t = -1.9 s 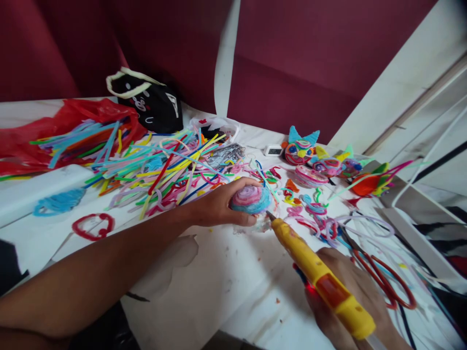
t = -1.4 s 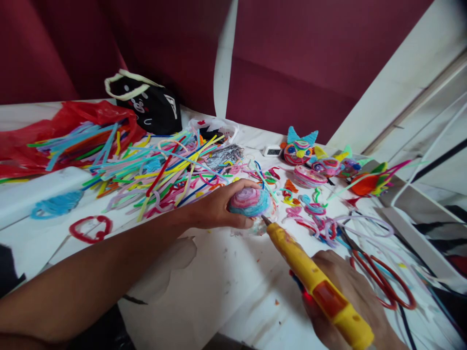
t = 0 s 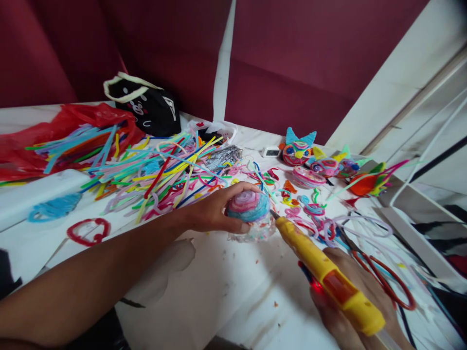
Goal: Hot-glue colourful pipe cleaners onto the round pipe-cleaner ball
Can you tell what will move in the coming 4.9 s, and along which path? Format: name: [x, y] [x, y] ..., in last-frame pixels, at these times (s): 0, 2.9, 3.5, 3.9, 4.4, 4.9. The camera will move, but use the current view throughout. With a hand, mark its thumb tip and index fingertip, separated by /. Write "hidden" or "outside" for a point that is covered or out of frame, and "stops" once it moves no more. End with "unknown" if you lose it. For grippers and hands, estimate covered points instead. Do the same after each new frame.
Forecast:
pink and blue pipe-cleaner ball: [249, 207] [248, 206] [248, 208] [247, 200] [238, 183] [239, 184]
yellow hot glue gun: [327, 276] hidden [322, 282] [287, 280] [251, 279] [249, 279]
left hand: [252, 233]/[260, 197] [250, 231]/[259, 195] [251, 233]/[260, 196] [249, 220]/[254, 187] [246, 198]/[243, 168] [245, 200]/[244, 170]

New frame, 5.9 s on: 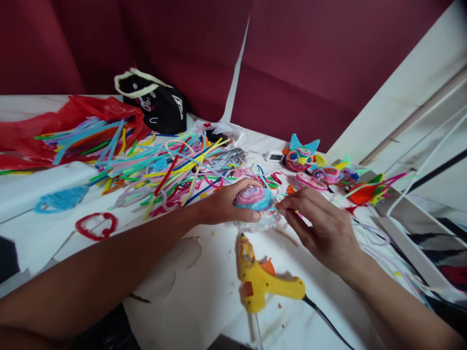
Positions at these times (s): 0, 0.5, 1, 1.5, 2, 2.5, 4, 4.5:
pink and blue pipe-cleaner ball: [255, 200] [254, 201] [253, 201] [253, 203] [255, 206] [256, 212] [261, 235] [260, 232]
short light-blue pipe cleaner piece: [271, 209] [268, 212] [264, 214] [266, 214] [269, 218] [270, 224] [276, 248] [276, 241]
left hand: [260, 219]/[262, 191] [261, 221]/[263, 194] [259, 220]/[262, 193] [254, 219]/[262, 192] [253, 223]/[265, 194] [252, 230]/[269, 201] [246, 258]/[283, 222] [250, 254]/[279, 218]
right hand: [284, 212]/[278, 210] [278, 217]/[273, 213] [275, 221]/[270, 220] [278, 220]/[272, 213] [279, 220]/[281, 220] [283, 220]/[283, 222] [284, 255]/[292, 232] [283, 240]/[290, 230]

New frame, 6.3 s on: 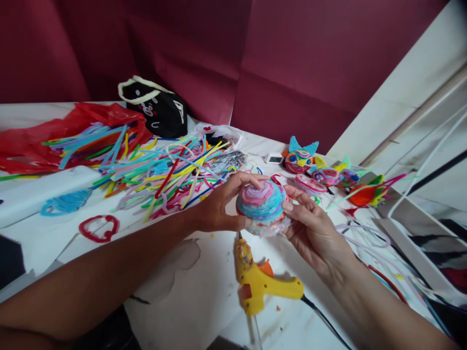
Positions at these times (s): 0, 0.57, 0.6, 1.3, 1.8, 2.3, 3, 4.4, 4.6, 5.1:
left hand: [252, 230]/[261, 192] [256, 213]/[272, 213] [256, 213]/[272, 214] [257, 225]/[267, 219] [261, 215]/[260, 210] [262, 218]/[262, 189] [260, 217]/[261, 192] [262, 217]/[269, 189] [259, 217]/[268, 190] [259, 213]/[268, 187]
right hand: [283, 203]/[287, 187] [284, 199]/[292, 188] [285, 200]/[292, 188] [284, 200]/[293, 191] [280, 203]/[291, 193] [281, 204]/[293, 194] [279, 205]/[288, 196] [281, 205]/[292, 192] [280, 207]/[291, 193] [286, 204]/[295, 191]

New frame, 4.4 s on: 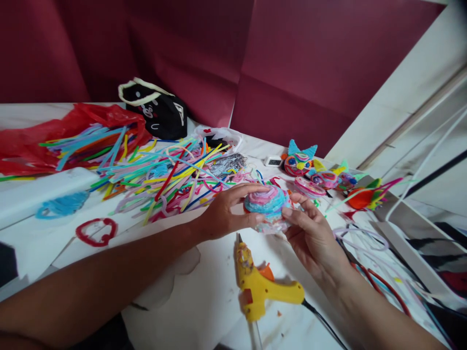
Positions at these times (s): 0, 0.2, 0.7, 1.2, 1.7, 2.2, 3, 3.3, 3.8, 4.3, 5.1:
pink and blue pipe-cleaner ball: [267, 205] [266, 206] [270, 205] [263, 203] [258, 203] [245, 190] [247, 195] [250, 198] [255, 208] stops
yellow hot glue gun: [257, 288] [257, 288] [257, 288] [257, 288] [257, 288] [257, 288] [267, 294] [307, 273] [320, 260] [319, 261] [314, 257]
left hand: [264, 220]/[271, 192] [260, 221]/[270, 193] [261, 217]/[270, 190] [266, 218]/[266, 188] [266, 219]/[263, 188] [255, 206]/[250, 176] [256, 211]/[251, 182] [257, 217]/[254, 186] [260, 231]/[261, 196] stops
right hand: [283, 209]/[292, 196] [282, 210]/[292, 196] [288, 208]/[296, 195] [276, 214]/[291, 199] [273, 215]/[285, 203] [284, 238]/[281, 214] [292, 302]/[270, 277] [305, 283]/[294, 264] [315, 271]/[300, 257] [315, 272]/[300, 271] [312, 275]/[302, 262]

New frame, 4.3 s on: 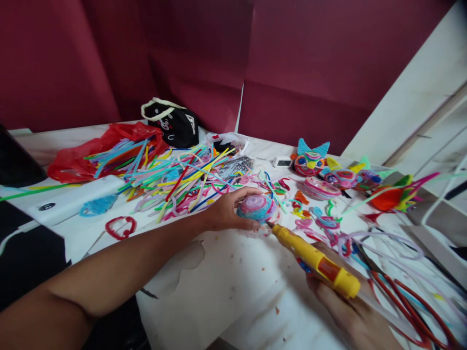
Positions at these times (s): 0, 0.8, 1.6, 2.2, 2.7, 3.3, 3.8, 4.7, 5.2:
pink and blue pipe-cleaner ball: [256, 208] [256, 208] [257, 208] [256, 209] [256, 211] [254, 210] [250, 201] [250, 201] [250, 197]
yellow hot glue gun: [316, 261] [320, 259] [321, 261] [318, 264] [310, 271] [301, 285] [281, 284] [268, 288] [256, 290]
left hand: [259, 231]/[263, 196] [259, 230]/[262, 195] [260, 230]/[263, 195] [261, 232]/[263, 197] [260, 232]/[263, 199] [255, 229]/[260, 197] [252, 219]/[256, 188] [249, 222]/[259, 183] [253, 218]/[256, 179]
right hand: [315, 274]/[299, 271] [318, 279]/[309, 265] [316, 278]/[309, 259] [312, 285]/[302, 272] [311, 281]/[304, 280] [308, 292]/[301, 271] [299, 284]/[283, 266] [298, 291]/[270, 261] [254, 219]/[258, 213]

